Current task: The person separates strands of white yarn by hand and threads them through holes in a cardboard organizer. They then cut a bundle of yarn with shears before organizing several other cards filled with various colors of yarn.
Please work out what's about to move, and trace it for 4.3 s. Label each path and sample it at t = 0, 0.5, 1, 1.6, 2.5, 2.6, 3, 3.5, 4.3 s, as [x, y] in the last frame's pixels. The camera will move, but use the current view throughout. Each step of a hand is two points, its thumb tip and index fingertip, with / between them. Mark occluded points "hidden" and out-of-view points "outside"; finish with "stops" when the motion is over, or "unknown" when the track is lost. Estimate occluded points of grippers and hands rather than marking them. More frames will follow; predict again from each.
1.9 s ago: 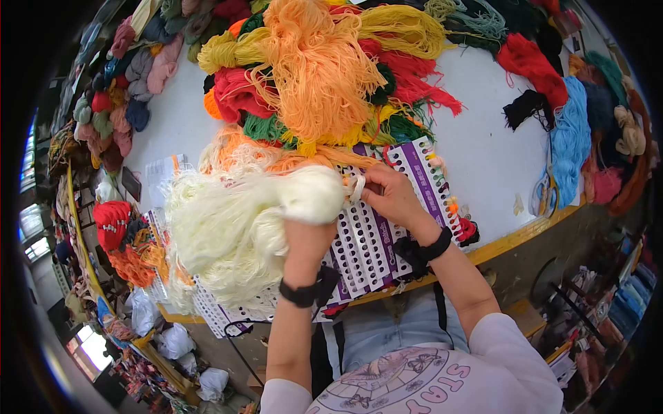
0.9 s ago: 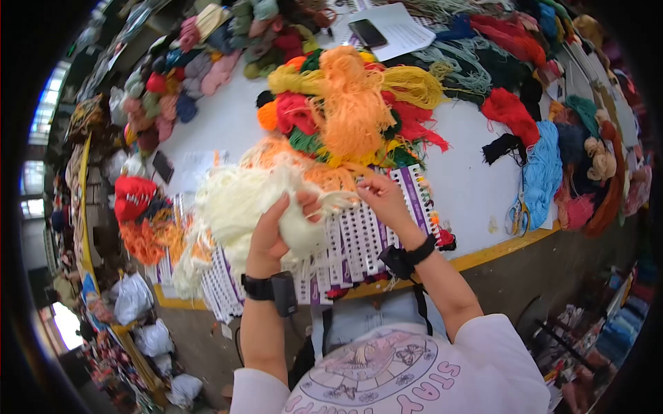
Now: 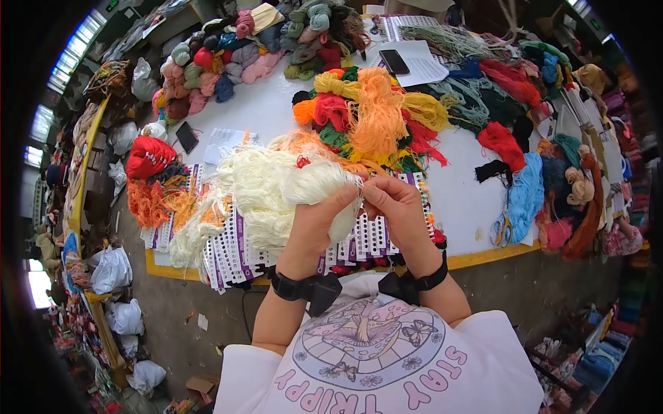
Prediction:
right hand: [370, 187]/[362, 188] [360, 203]/[361, 201] [375, 196]/[367, 197] [365, 198]/[362, 197] [365, 197]/[355, 190] [362, 199]/[353, 191] [373, 187]/[365, 187] [382, 181]/[371, 181] [372, 191]/[365, 192]

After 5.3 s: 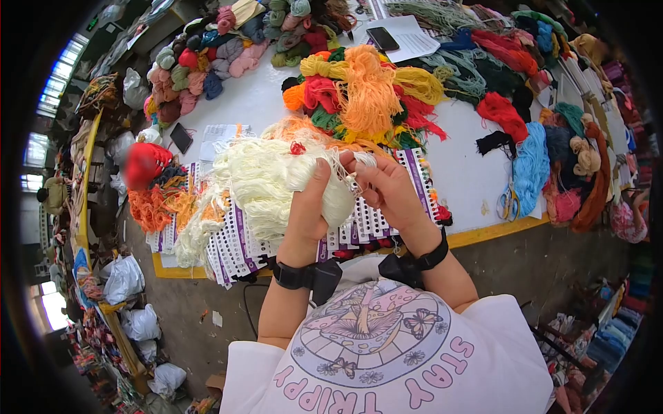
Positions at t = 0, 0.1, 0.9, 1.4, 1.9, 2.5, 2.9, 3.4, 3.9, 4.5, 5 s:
large white yarn skein: [292, 179] [293, 179] [293, 179] [294, 179] [289, 178] [237, 199] [331, 168] [336, 170] [332, 173] [335, 169] [329, 166]
thin bunch of white yarn strands: [364, 159] [364, 163] [363, 161] [361, 168] [366, 156] [518, 238] [455, 189] [450, 188] [449, 190] [450, 189] [440, 184]
left hand: [320, 160]/[345, 158] [322, 160]/[348, 156] [340, 170]/[342, 160] [334, 168]/[342, 164] [300, 173]/[312, 166] [136, 183]/[149, 168] [404, 172]/[403, 169] [397, 170]/[395, 168] [395, 171]/[389, 169] [397, 170]/[395, 167] [372, 166]/[369, 164]
right hand: [362, 170]/[356, 171] [353, 175]/[347, 169] [365, 168]/[357, 169] [350, 181]/[351, 183] [386, 161]/[377, 154] [578, 211]/[577, 207] [418, 165]/[408, 167] [404, 171]/[402, 169] [406, 170]/[404, 170] stops

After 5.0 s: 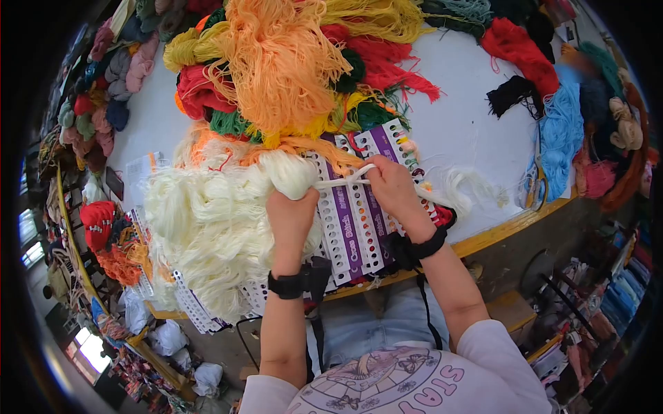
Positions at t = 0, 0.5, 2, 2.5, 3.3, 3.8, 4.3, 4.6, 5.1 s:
large white yarn skein: [243, 212] [249, 212] [258, 200] [246, 199] outside outside [157, 410] [157, 407] [164, 391]
thin bunch of white yarn strands: [435, 195] [439, 194] [354, 179] [346, 186] hidden hidden hidden hidden hidden
thin bunch of white yarn strands: hidden hidden hidden hidden hidden hidden outside [186, 412] [190, 405]
left hand: [313, 187]/[309, 182] [322, 190]/[325, 174] [338, 187]/[332, 170] [307, 188]/[306, 173] outside/[155, 406] outside outside/[168, 412] outside/[172, 409] [155, 395]/[179, 381]
right hand: [374, 167]/[367, 168] [374, 171]/[369, 168] [364, 177]/[362, 169] [345, 190]/[350, 172] outside outside outside outside/[205, 412] outside/[218, 407]

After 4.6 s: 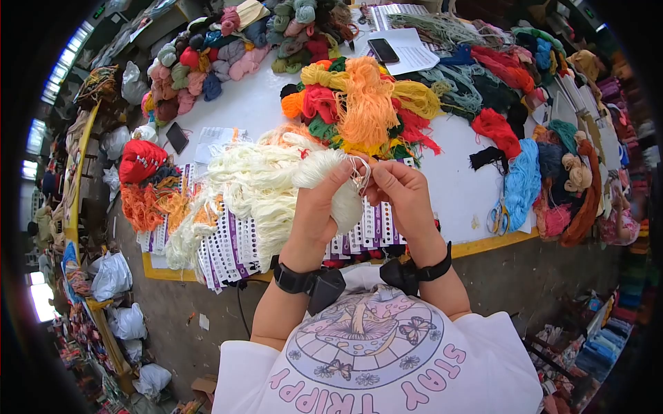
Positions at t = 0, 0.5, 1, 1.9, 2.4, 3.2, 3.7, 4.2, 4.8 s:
thin bunch of white yarn strands: [360, 166] [363, 165] [366, 168] [380, 175] [378, 171] [371, 168] [380, 174] [378, 170] [373, 166]
right hand: [379, 169]/[365, 173] [377, 176]/[369, 176] [366, 182]/[365, 180] [364, 183]/[360, 178] [376, 183]/[371, 180] [376, 178]/[373, 179] [363, 188]/[359, 185] [374, 180]/[366, 181] [377, 175]/[368, 174]

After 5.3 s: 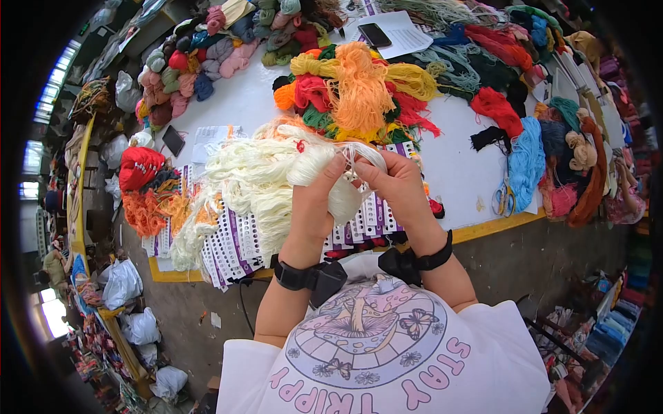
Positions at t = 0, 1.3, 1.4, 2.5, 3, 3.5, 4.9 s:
large white yarn skein: [302, 180] [299, 179] [296, 178] [263, 171] [336, 171] [337, 177] [336, 169]
thin bunch of white yarn strands: [369, 155] [365, 159] [368, 152] [501, 182] [456, 159] [455, 163] [452, 167]
left hand: [339, 158]/[341, 147] [344, 168]/[342, 157] [340, 166]/[341, 157] [227, 219]/[267, 203] [408, 170]/[405, 169] [393, 170]/[392, 168] [389, 162]/[389, 163]
right hand: [360, 166]/[354, 164] [368, 167]/[361, 164] [377, 161]/[365, 164] [526, 164]/[522, 165] [416, 165]/[409, 169] [410, 165]/[409, 162] [411, 165]/[406, 166]

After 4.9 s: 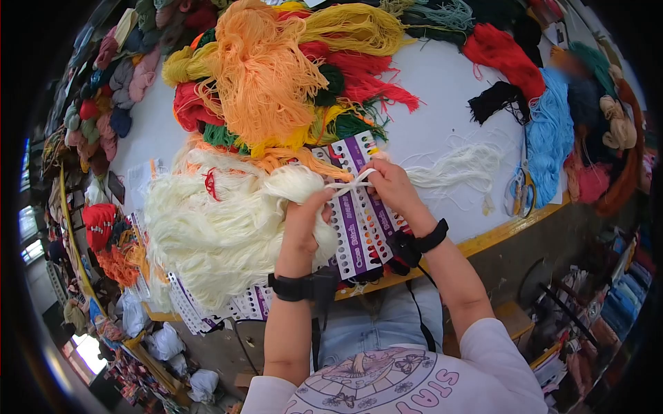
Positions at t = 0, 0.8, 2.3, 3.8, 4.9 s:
large white yarn skein: [243, 226] [218, 231] [134, 357] [121, 397] [225, 354]
thin bunch of white yarn strands: [440, 173] [278, 179] hidden hidden hidden
left hand: [326, 189]/[331, 183] [183, 188]/[186, 172] [190, 406]/[218, 395] outside/[73, 363] [191, 383]/[184, 360]
right hand: [371, 175]/[364, 176] [362, 180]/[357, 174] [212, 359]/[132, 314] outside/[140, 400] [242, 317]/[224, 256]

